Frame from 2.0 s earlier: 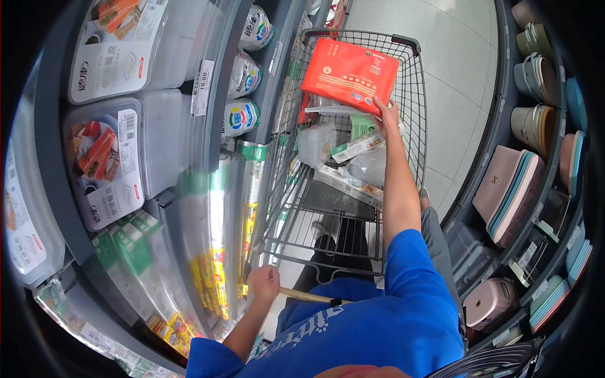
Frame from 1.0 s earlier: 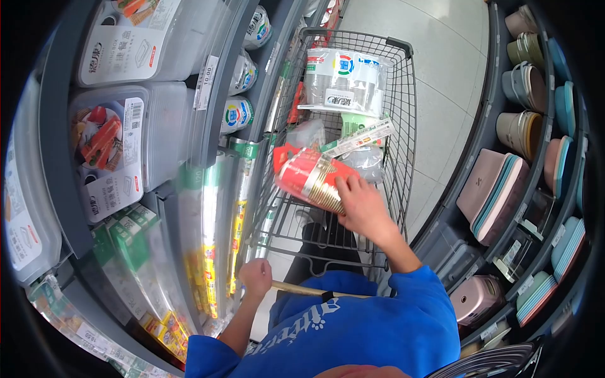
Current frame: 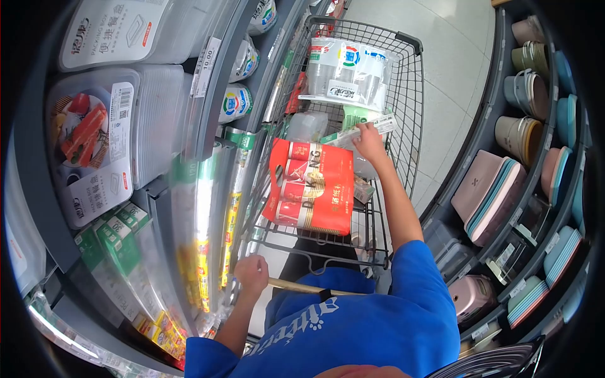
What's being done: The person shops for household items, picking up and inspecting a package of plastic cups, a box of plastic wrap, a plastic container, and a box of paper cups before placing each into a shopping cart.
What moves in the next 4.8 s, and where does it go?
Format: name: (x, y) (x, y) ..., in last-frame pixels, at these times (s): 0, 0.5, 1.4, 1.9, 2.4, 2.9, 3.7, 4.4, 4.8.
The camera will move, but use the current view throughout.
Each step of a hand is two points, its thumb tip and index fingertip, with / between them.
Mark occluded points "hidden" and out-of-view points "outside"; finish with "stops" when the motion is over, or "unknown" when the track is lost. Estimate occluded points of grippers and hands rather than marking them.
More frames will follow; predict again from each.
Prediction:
wire shopping cart: (338, 156) (337, 155) (299, 255) (257, 302) (232, 348) (232, 348) (325, 212) (370, 138) (402, 121)
long green and white plastic wrap box: (359, 131) (361, 133) (389, 94) stops
long green and white plastic wrap box: hidden hidden (158, 204) (162, 206) (165, 208) (171, 213) (380, 140) (396, 18) (396, 18)
left hand: (261, 259)/(263, 262) (261, 259)/(262, 261) (262, 270)/(262, 269) (249, 297)/(244, 289) (184, 315)/(173, 295) (183, 316)/(177, 296) (262, 258)/(242, 239) (257, 208)/(256, 203) (276, 177)/(274, 172)
right hand: (354, 138)/(358, 125) (372, 143)/(375, 125) (265, 270)/(263, 257) (261, 292)/(262, 279) (111, 246)/(116, 200) (139, 258)/(141, 227) (387, 175)/(390, 171) (420, 171)/(432, 160) (437, 232)/(450, 219)

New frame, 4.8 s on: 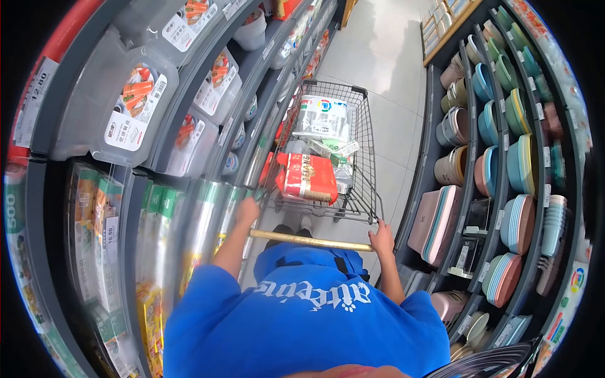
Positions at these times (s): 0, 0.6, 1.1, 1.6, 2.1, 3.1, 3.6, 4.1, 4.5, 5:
wire shopping cart: (323, 159) (339, 123) (346, 89) (348, 70) (353, 51) (354, 26) (356, 18) (360, 11) (361, 6) (363, 0)
left hand: (254, 205)/(252, 204) (270, 162)/(268, 163) (282, 122)/(280, 125) (294, 102)/(292, 103) (301, 78)/(299, 79) (304, 48)/(304, 50) (310, 39)/(309, 41) (315, 30)/(315, 33) (322, 22)/(320, 25) (327, 15)/(325, 17)
right hand: (371, 232)/(379, 222) (394, 191)/(399, 189) (399, 161)/(403, 163) (408, 136)/(407, 142) (410, 109)/(411, 114) (393, 60)/(401, 58) (396, 50)/(401, 51) (399, 40)/(404, 42) (402, 34)/(406, 35) (405, 23)/(409, 29)

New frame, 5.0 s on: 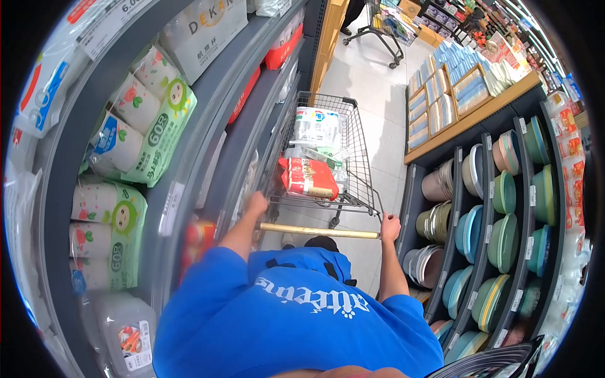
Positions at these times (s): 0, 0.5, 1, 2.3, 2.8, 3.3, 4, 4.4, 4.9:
red pack of paper cups: (309, 178) (309, 178) (309, 178) (309, 178) (309, 178) (317, 166) (324, 153) stops
wire shopping cart: (322, 161) (347, 113) (364, 95) (376, 74) (380, 72) (382, 73) (370, 74) (364, 78) (355, 93)
left hand: (262, 200)/(262, 198) (269, 179)/(268, 176) (271, 173)/(272, 170) (287, 117)/(281, 112) (306, 164)/(299, 169) (310, 157)/(305, 161) (308, 0)/outside (237, 12)/(201, 3) (203, 29)/(156, 39)
right hand: (385, 212)/(388, 218) (384, 193)/(384, 198) (388, 188)/(387, 192) (383, 181)/(382, 183) stops

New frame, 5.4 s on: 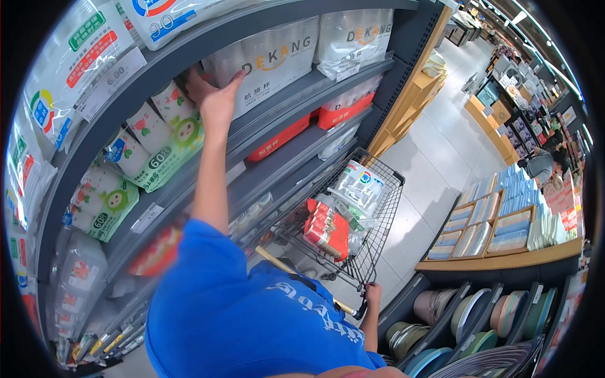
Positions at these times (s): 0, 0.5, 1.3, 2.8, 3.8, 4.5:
wire shopping cart: (344, 215) (349, 216) (370, 212) stops
white DEKANG plastic cup pack: (262, 64) (262, 67) (297, 137) (340, 223) (331, 221) (380, 256)
left hand: (241, 76)/(192, 69) (245, 81)/(204, 68) (249, 132)/(214, 115) (328, 196)/(341, 203) (332, 204)/(346, 214) (285, 240)/(286, 223)
right hand: (368, 287)/(365, 285) (367, 286)/(365, 286) (371, 283)/(380, 283) (351, 247)/(361, 244) (349, 250)/(349, 245) (383, 256)/(386, 256)

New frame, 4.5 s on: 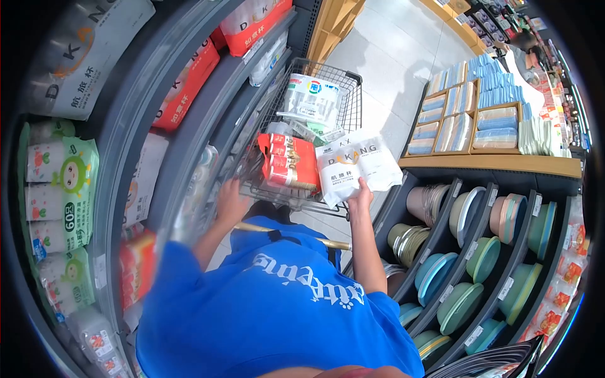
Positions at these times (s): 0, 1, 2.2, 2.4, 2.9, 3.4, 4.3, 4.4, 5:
wire shopping cart: (307, 146) (308, 144) (274, 197) (259, 216) (250, 250) (253, 282) (226, 335) (221, 339) (201, 353)
white DEKANG plastic cup pack: (356, 165) (323, 114) stops
left hand: (242, 197)/(236, 179) (234, 191)/(235, 185) (233, 248)/(232, 241) (225, 266)/(226, 261) (215, 286)/(215, 280) (207, 299)/(207, 294) (194, 334)/(193, 329) (191, 338)/(190, 334) (180, 350)/(179, 347)
right hand: (358, 178)/(361, 175) (331, 192)/(333, 190) (299, 254)/(304, 254) (276, 273)/(286, 269) (273, 302)/(276, 296) (285, 318)/(290, 317) (252, 358)/(251, 354) (250, 360)/(249, 355) (232, 368)/(231, 364)

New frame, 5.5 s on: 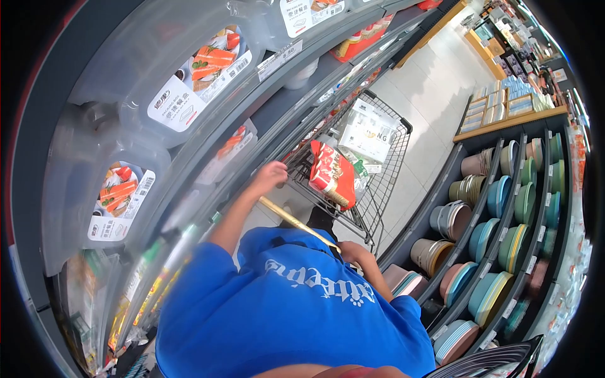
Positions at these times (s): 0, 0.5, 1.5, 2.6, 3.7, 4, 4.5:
wire shopping cart: (352, 165) (353, 164) (361, 159) stops
pack of clear plastic bowls: hidden hidden hidden (387, 169) (338, 196) (347, 199) (349, 214)
left hand: (286, 179)/(285, 169) (296, 174)/(295, 169) (314, 96)/(301, 94) (358, 165)/(357, 177) (319, 168)/(320, 165) (337, 183)/(335, 183) (348, 206)/(349, 203)
right hand: (340, 256)/(337, 251) (334, 240)/(328, 232) (346, 247)/(352, 242) (398, 209)/(386, 198) (367, 199)/(360, 191) (375, 200)/(382, 172) (365, 216)/(374, 211)

